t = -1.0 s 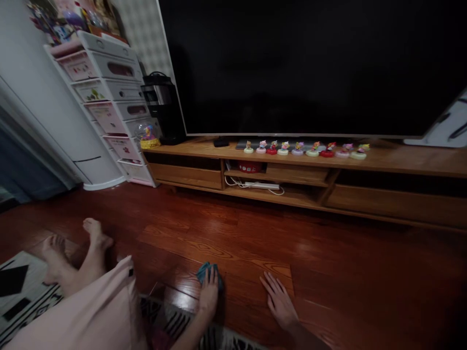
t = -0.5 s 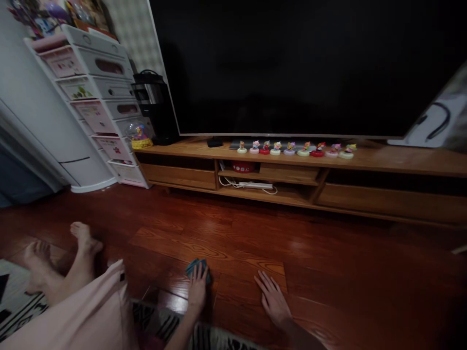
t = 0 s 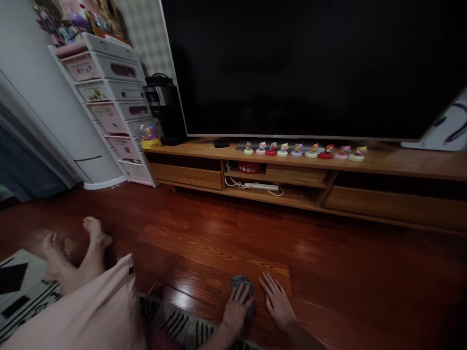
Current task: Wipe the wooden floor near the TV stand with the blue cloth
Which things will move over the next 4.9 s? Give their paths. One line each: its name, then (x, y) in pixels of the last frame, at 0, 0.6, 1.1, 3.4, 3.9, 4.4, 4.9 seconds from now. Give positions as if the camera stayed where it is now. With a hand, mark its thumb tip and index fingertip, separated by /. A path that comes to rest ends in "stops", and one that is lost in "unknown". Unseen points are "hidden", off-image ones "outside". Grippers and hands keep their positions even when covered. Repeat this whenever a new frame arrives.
blue cloth: (242, 291) (218, 278) (177, 275) (218, 242) (213, 257) (204, 270) (190, 270)
left hand: (242, 308)/(253, 294) (220, 297)/(229, 279) (179, 285)/(183, 266) (222, 254)/(225, 239) (212, 272)/(221, 256) (207, 285)/(213, 266) (194, 280)/(198, 264)

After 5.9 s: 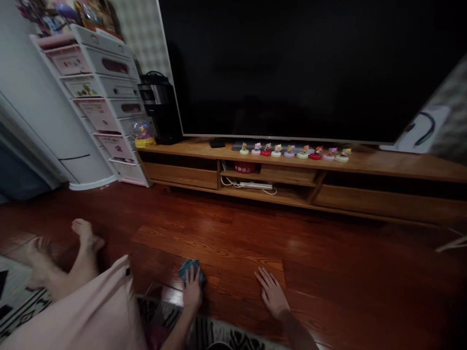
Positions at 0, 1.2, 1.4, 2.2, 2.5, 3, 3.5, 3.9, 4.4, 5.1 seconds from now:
blue cloth: (191, 272) (225, 276) (186, 268) (185, 271) (235, 284) (186, 271) (218, 271) (209, 274) (193, 268) (218, 273)
left hand: (193, 286)/(198, 267) (225, 294)/(233, 278) (190, 280)/(194, 264) (188, 282)/(192, 266) (234, 301)/(245, 287) (190, 283)/(194, 266) (218, 288)/(226, 272) (210, 290)/(216, 274) (195, 282)/(201, 266) (217, 289)/(225, 273)

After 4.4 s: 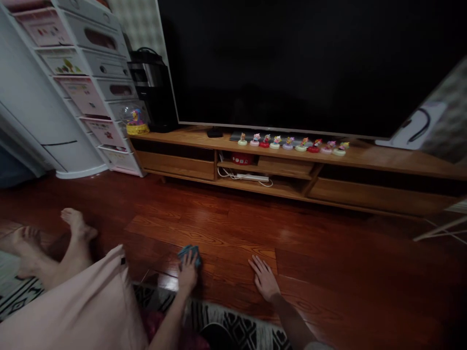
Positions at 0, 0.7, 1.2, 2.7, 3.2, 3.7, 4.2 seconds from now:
blue cloth: (190, 257) (213, 261) (193, 261) (238, 272) (232, 263) (222, 273) (222, 286)
left hand: (192, 269)/(197, 254) (213, 276)/(220, 261) (197, 273)/(200, 258) (193, 320)/(200, 289) (192, 321)/(196, 294) stops
right hand: (259, 276)/(248, 259) (258, 277)/(248, 260) (258, 277)/(248, 260) (242, 296)/(231, 272) (223, 275)/(223, 257) (215, 289)/(211, 270) (217, 308)/(211, 289)

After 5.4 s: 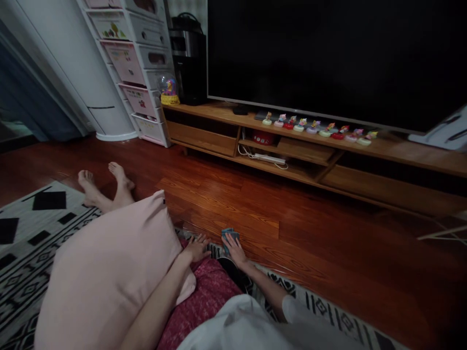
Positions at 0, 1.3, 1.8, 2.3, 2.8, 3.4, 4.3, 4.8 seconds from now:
blue cloth: (230, 238) (229, 227) (231, 222) (232, 240) (231, 242) (231, 240) (238, 244) (240, 242)
right hand: (225, 251)/(221, 238) (221, 236)/(221, 225) (225, 229)/(224, 219) (226, 251)/(223, 238) (226, 255)/(222, 242) (224, 251)/(222, 239) (236, 259)/(229, 245) (235, 257)/(231, 242)

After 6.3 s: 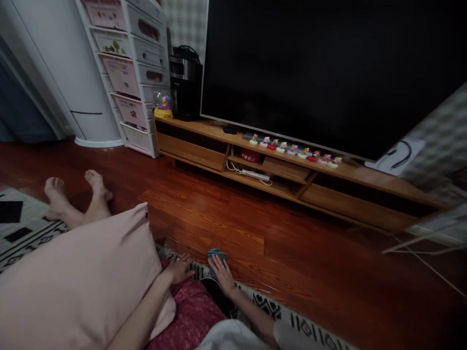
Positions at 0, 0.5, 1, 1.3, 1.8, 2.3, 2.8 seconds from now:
blue cloth: (217, 259) (220, 242) (221, 241) (219, 250) (217, 238) (217, 251) (218, 261)
right hand: (211, 276)/(208, 260) (211, 252)/(211, 239) (214, 251)/(213, 238) (211, 261)/(210, 248) (208, 248)/(209, 236) (209, 261)/(209, 248) (210, 274)/(209, 259)

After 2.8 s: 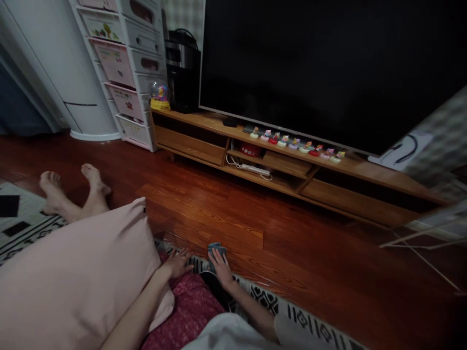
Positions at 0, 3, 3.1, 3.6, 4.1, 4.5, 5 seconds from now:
blue cloth: (217, 254) hidden (218, 238) (216, 245) (213, 241) (214, 229) (215, 248)

